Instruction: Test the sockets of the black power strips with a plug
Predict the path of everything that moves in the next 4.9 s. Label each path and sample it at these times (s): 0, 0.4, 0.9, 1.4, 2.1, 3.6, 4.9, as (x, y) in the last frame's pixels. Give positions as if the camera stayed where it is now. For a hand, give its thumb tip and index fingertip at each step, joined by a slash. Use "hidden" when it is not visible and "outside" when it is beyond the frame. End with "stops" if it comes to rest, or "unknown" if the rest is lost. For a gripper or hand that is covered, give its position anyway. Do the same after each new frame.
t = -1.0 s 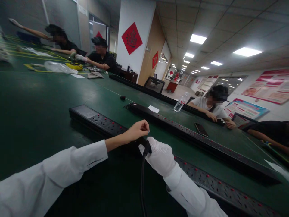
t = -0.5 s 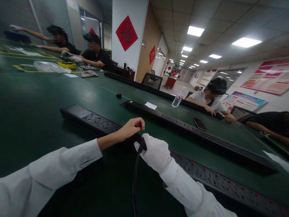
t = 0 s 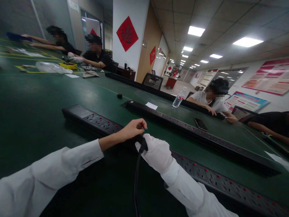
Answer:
left hand: (144, 130)/(146, 128) (143, 130)/(147, 127) (142, 129)/(145, 126) (141, 129)/(145, 126) (138, 129)/(144, 127) (141, 130)/(145, 127) (142, 130)/(145, 127)

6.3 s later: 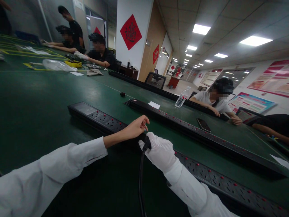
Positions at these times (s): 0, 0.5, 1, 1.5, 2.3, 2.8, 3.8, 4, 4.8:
black plug with cable: (147, 143) (147, 143) (148, 143) (149, 141) (140, 133) (138, 135) stops
left hand: (145, 128)/(149, 123) (144, 130)/(148, 127) (143, 129)/(149, 128) (144, 129)/(144, 126) (139, 125)/(143, 122) (141, 125)/(144, 123) (141, 122)/(142, 120) (141, 123)/(142, 120) (141, 125)/(142, 124)
right hand: (144, 141)/(149, 139) (144, 141)/(149, 139) (144, 141)/(149, 140) (142, 141)/(149, 140) (134, 132)/(141, 130) (133, 134)/(140, 133) stops

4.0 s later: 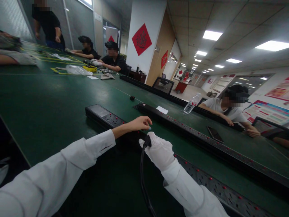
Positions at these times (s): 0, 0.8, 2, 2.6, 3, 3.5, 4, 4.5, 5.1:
black plug with cable: (148, 142) (148, 140) (148, 141) (148, 141) (148, 140) (152, 137) (140, 128) (139, 135) (136, 135)
left hand: (150, 128)/(152, 124) (150, 129)/(151, 128) (149, 127)/(151, 125) (148, 123)/(149, 121) (143, 123)/(144, 122) (142, 123)/(143, 123) stops
right hand: (144, 139)/(150, 137) (144, 139)/(150, 137) (144, 138)/(150, 138) (144, 139)/(150, 139) (144, 139)/(150, 138) (150, 132)/(152, 131) (136, 127)/(140, 128) (134, 132)/(140, 128) (135, 133)/(139, 130)

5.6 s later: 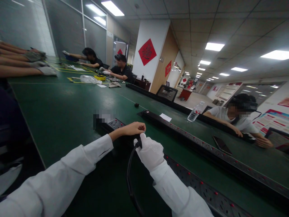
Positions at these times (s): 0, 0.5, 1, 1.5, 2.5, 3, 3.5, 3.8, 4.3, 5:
black plug with cable: (139, 143) (139, 142) (140, 142) (140, 142) (139, 142) (139, 143) (138, 144) (139, 143) (150, 151) (159, 156)
long black power strip with display: (169, 163) (169, 163) (169, 163) (169, 163) (169, 163) (169, 163) (169, 163) (173, 170) (179, 172) (191, 186)
left hand: (144, 132)/(144, 131) (143, 132)/(144, 131) (143, 132)/(144, 131) (143, 131)/(144, 131) (142, 131)/(144, 133) (145, 131)/(146, 130) (144, 130)/(144, 129) (144, 126)/(144, 125) (146, 134)/(146, 133) (150, 141)/(150, 140)
right hand: (138, 139)/(142, 136) (138, 139)/(142, 137) (138, 140)/(143, 137) (139, 140)/(143, 137) (138, 140)/(143, 137) (138, 140)/(143, 137) (132, 144)/(140, 137) (137, 139)/(140, 138) (149, 145)/(151, 146) (155, 149)/(158, 152)

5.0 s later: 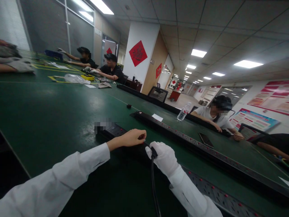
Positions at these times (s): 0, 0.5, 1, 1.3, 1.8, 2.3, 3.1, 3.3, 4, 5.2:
black plug with cable: (154, 153) (153, 152) (162, 148) (154, 145) (146, 142) (141, 148) (145, 145) stops
long black power strip with display: (182, 174) (182, 172) (181, 171) (164, 164) (158, 160) (156, 158) (159, 158) stops
left hand: (144, 140)/(144, 139) (144, 140)/(144, 139) (143, 140)/(143, 139) (142, 140)/(144, 139) (141, 136)/(142, 135) (143, 134)/(142, 134) stops
right hand: (149, 148)/(152, 150) (149, 148)/(152, 149) (154, 143)/(156, 144) (150, 139)/(150, 145) (141, 138)/(145, 140) (137, 143)/(143, 143) stops

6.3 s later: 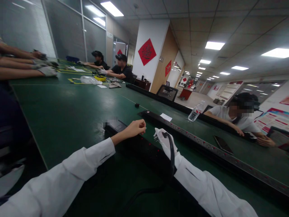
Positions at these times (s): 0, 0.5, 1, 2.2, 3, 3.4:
black plug with cable: (161, 135) (144, 136) (143, 134) (141, 143) stops
left hand: (145, 128)/(145, 128) (144, 124)/(143, 124) (144, 125)/(143, 124) (145, 125)/(143, 124) (144, 121)/(142, 122) (144, 123)/(142, 123)
right hand: (157, 130)/(156, 137) (139, 134)/(146, 137) (138, 134)/(145, 136) (135, 142)/(142, 140) stops

